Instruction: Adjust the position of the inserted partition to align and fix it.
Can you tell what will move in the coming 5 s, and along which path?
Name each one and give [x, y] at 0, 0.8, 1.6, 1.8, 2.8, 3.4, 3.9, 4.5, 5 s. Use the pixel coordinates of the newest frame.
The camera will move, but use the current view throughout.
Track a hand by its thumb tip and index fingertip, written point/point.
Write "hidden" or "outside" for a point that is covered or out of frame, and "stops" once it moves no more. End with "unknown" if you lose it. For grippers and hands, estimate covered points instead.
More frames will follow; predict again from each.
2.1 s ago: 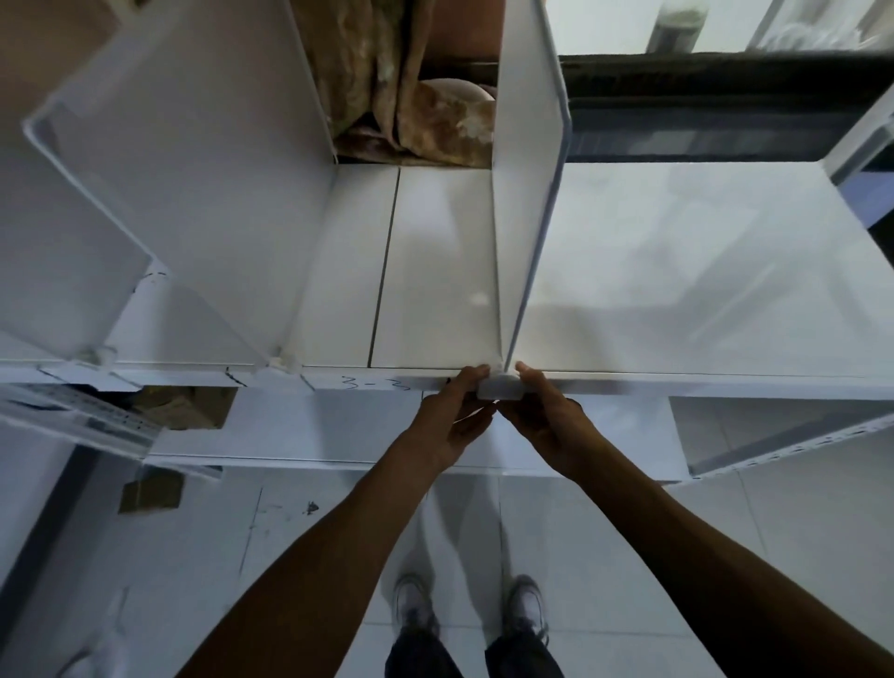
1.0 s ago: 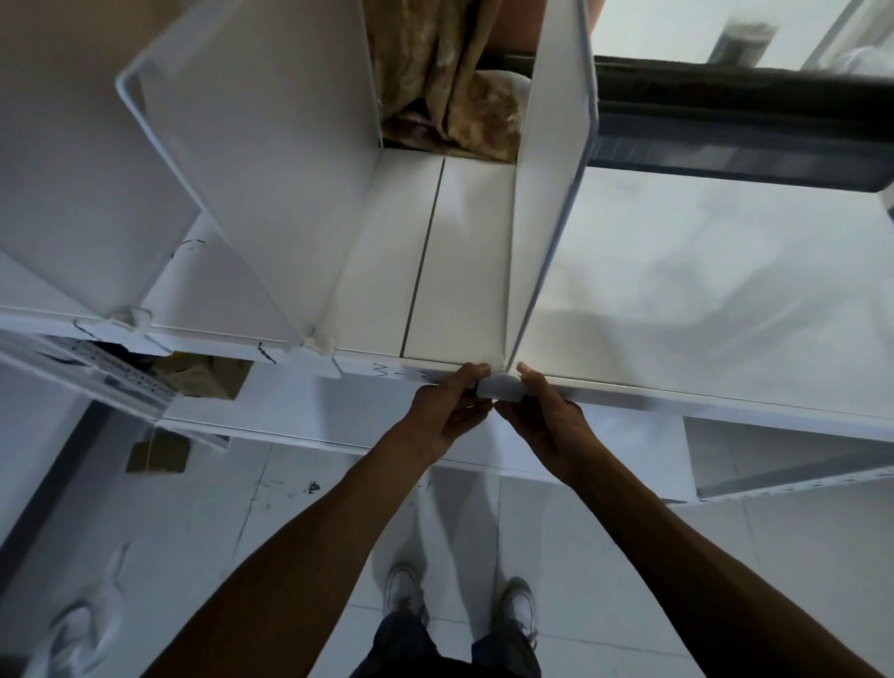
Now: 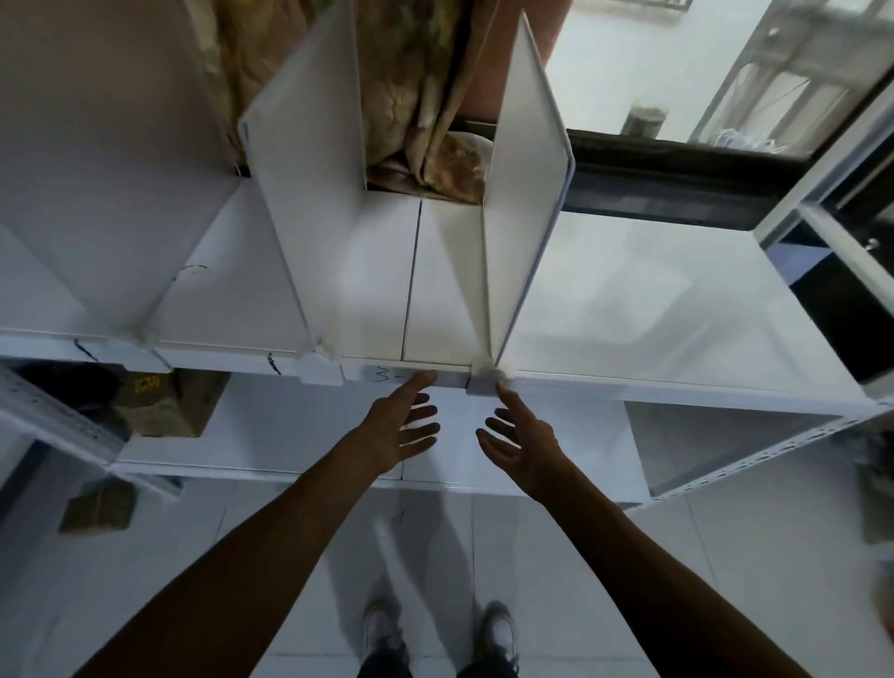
white plastic shelf divider: [310, 182] [310, 182] [310, 182] [310, 182] [317, 171] [319, 170] [308, 169] [291, 168] [284, 163]
left hand: [434, 376]/[435, 400] [325, 416]/[337, 436] [245, 360]/[264, 388] [254, 361]/[270, 393] [298, 357]/[312, 372] [301, 359]/[311, 371] [293, 359]/[300, 370] [278, 358]/[290, 370] [275, 356]/[286, 373]
right hand: [492, 385]/[490, 409] [440, 423]/[435, 445] [329, 367]/[338, 397] [328, 365]/[338, 400] [335, 361]/[335, 380] [335, 358]/[335, 378] [324, 356]/[325, 377] [311, 354]/[314, 376] [305, 354]/[311, 377]

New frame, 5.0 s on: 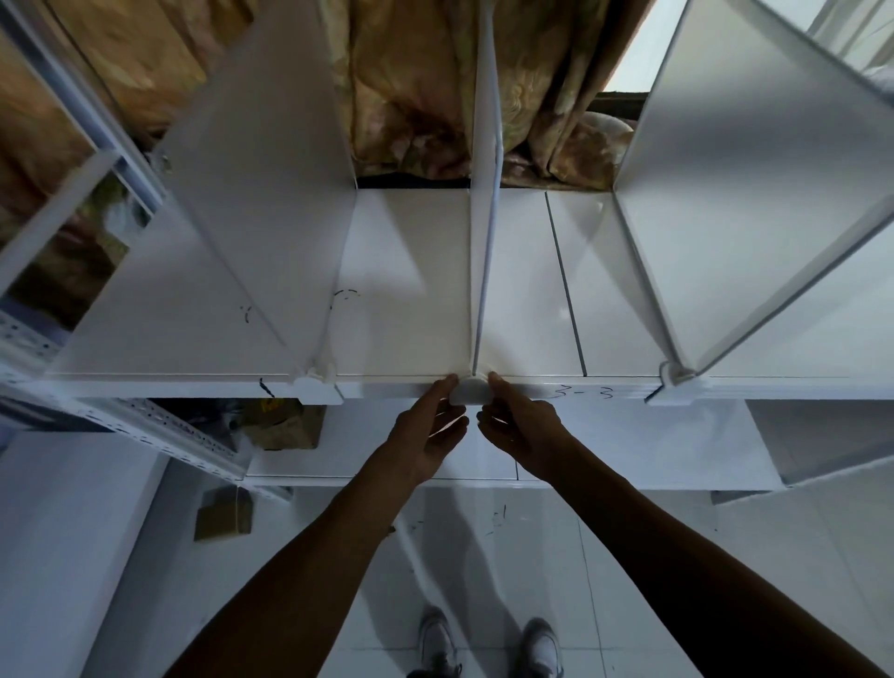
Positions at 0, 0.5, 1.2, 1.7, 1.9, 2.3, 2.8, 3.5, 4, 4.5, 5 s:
white plastic shelf divider: [265, 182] [265, 182] [265, 182] [265, 182] [265, 182] [265, 182] [277, 185] [287, 188] [288, 192] [270, 191] [257, 190]
left hand: [458, 383]/[462, 398] [410, 398]/[424, 426] [267, 477]/[309, 493] [230, 400]/[264, 425] [244, 391]/[274, 420] [281, 386]/[300, 409] [295, 382]/[310, 391] [299, 378]/[314, 385] [294, 380]/[303, 385] [281, 381]/[288, 385] [266, 380]/[275, 387]
right hand: [490, 379]/[485, 400] [487, 410]/[483, 441] [378, 474]/[383, 499] [301, 398]/[317, 433] [302, 396]/[321, 431] [323, 379]/[336, 411] [322, 376]/[335, 401] [324, 376]/[330, 389] [321, 375]/[330, 386] [301, 375]/[315, 392] [288, 376]/[301, 389]

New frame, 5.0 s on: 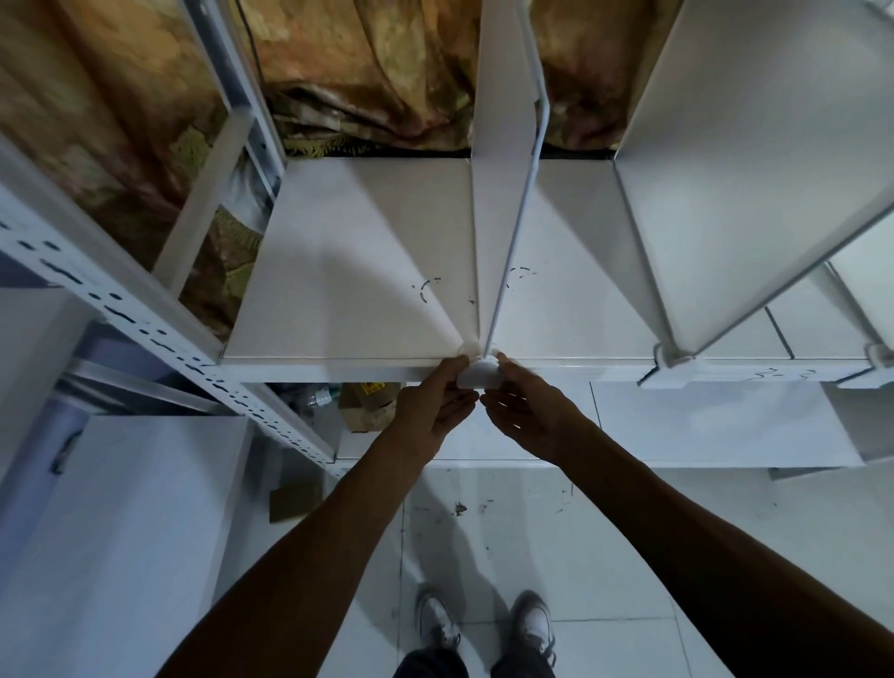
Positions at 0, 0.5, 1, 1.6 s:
left hand: [467, 367]/[470, 373] [466, 364]/[468, 378] [458, 369]/[458, 388] [468, 340]/[466, 346]
right hand: [496, 362]/[489, 375] [496, 359]/[489, 386] [503, 367]/[503, 387] [537, 328]/[529, 338]

